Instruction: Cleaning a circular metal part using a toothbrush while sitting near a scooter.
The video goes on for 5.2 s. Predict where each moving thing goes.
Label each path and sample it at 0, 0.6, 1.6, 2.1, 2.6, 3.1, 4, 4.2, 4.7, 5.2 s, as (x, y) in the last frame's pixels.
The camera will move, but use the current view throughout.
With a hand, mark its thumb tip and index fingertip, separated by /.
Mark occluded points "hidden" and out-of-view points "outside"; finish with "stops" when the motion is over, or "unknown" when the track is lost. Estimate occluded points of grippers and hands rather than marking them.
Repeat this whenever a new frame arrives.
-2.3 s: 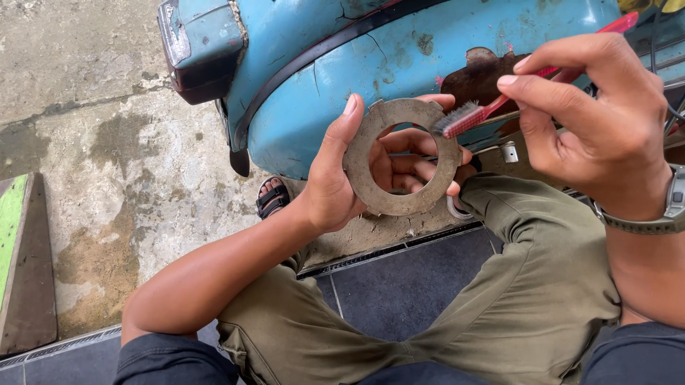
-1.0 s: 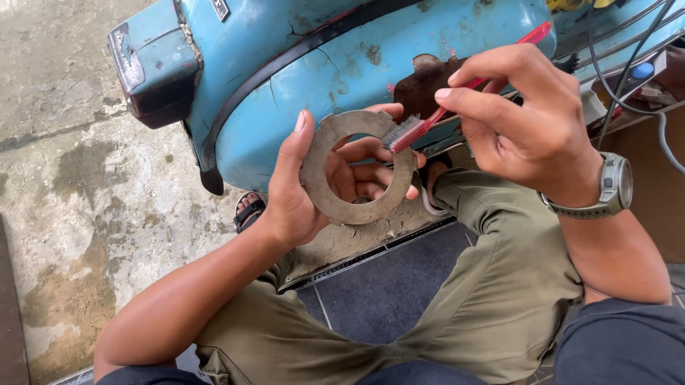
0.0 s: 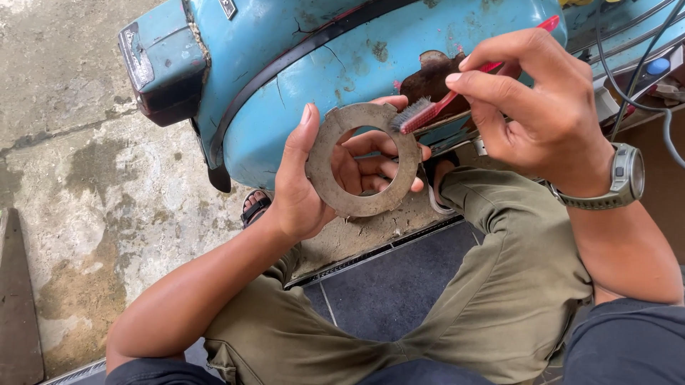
red toothbrush: (479, 73) (476, 75) (469, 85) (469, 85) (472, 83) (473, 78) (475, 74) (470, 84) (465, 89) (474, 78)
right hand: (470, 75)/(454, 82) (467, 79)/(451, 88) (462, 91)/(440, 101) (463, 91)/(439, 99) (465, 89)/(442, 98) (463, 86)/(444, 92) (463, 81)/(446, 86) (464, 86)/(438, 99) (459, 97)/(435, 107) (466, 84)/(442, 94)

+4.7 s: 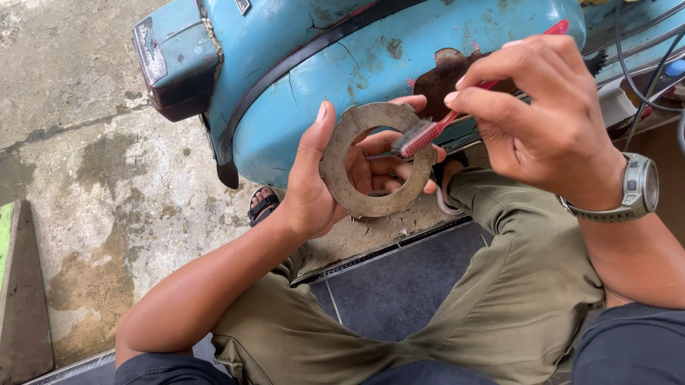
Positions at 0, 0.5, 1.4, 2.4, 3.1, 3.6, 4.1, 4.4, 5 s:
red toothbrush: (484, 87) (493, 76) (483, 88) (482, 85) (491, 74) (482, 87) stops
right hand: (476, 95)/(452, 105) (484, 81)/(459, 92) (479, 94)/(452, 104) (482, 90)/(450, 102) (481, 83)/(461, 89) (477, 98)/(450, 103) (481, 95)/(455, 103) (484, 93)/(455, 102) (478, 97)/(453, 103)

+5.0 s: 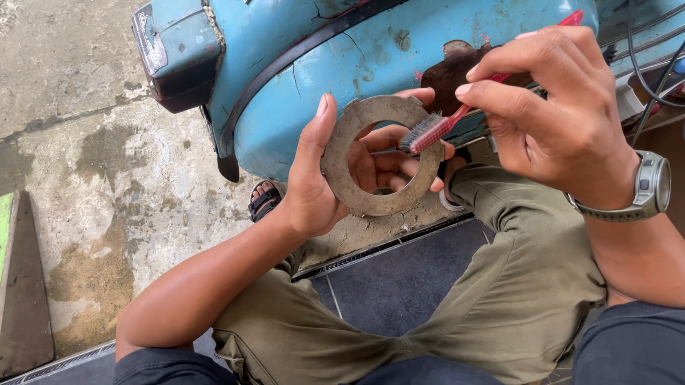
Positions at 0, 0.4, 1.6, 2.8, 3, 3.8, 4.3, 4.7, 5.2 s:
red toothbrush: (495, 80) (495, 79) (499, 76) (484, 90) (502, 72) (502, 68) (491, 79) (497, 67) (495, 72)
left hand: (326, 96)/(431, 94) (327, 98)/(430, 96) (327, 100)/(432, 101) (328, 98)/(428, 97) (328, 96)/(428, 96) (328, 97)/(424, 93) (331, 100)/(436, 142) (327, 98)/(425, 92) (326, 100)/(431, 95)
right hand: (489, 91)/(463, 97) (492, 87)/(464, 96) (491, 88)/(465, 91) (481, 99)/(454, 108) (494, 81)/(469, 88) (489, 79)/(469, 82) (488, 82)/(460, 92) (487, 75)/(467, 81) (486, 82)/(462, 86)

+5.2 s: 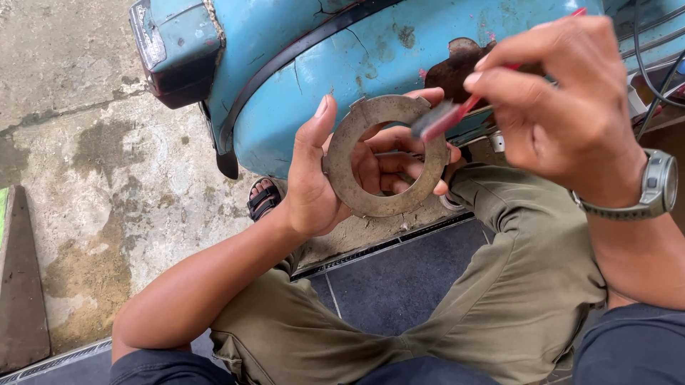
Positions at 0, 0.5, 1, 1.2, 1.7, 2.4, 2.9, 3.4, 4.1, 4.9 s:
red toothbrush: (503, 71) (493, 84) (489, 88) (502, 70) (496, 78) (505, 66) (494, 77) (491, 83) (497, 75) (500, 72)
left hand: (330, 98)/(436, 93) (344, 106)/(437, 94) (343, 105)/(436, 91) (341, 105)/(433, 94) (338, 106)/(435, 138) (334, 98)/(432, 87) (338, 106)/(432, 86) (332, 99)/(432, 84) (335, 104)/(435, 87) (317, 97)/(428, 82)
right hand: (494, 81)/(469, 85) (491, 91)/(463, 101) (492, 92)/(464, 106) (493, 82)/(468, 86) (495, 83)/(466, 93) (497, 75)/(476, 80) (491, 83)/(464, 93) (489, 88)/(463, 100) (495, 83)/(462, 94) (492, 79)/(465, 86)

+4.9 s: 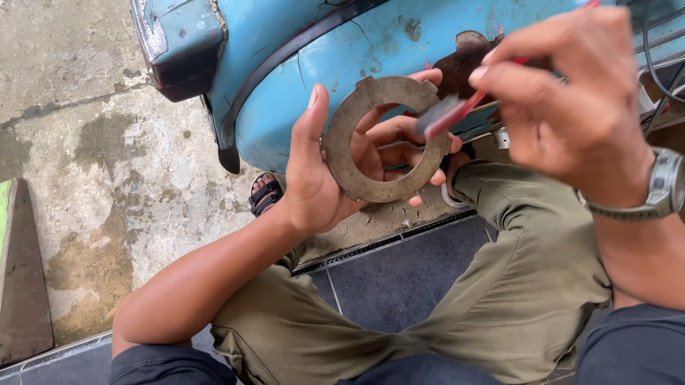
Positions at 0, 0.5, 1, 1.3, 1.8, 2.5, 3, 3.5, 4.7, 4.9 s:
red toothbrush: (511, 66) (519, 56) (503, 73) (506, 69) (499, 75) (512, 65) (498, 81) (493, 86) (500, 77) (491, 89)
left hand: (322, 90)/(435, 77) (331, 91)/(437, 77) (330, 89)/(427, 83) (329, 90)/(418, 102) (327, 91)/(436, 77) stops
right hand: (502, 73)/(474, 81) (509, 65)/(488, 68) (494, 77)/(467, 90) (499, 74)/(470, 83) (497, 83)/(466, 91) (501, 72)/(477, 78) (501, 86)/(465, 98) (500, 91)/(463, 99) (499, 80)/(467, 95) (491, 95)/(461, 103)

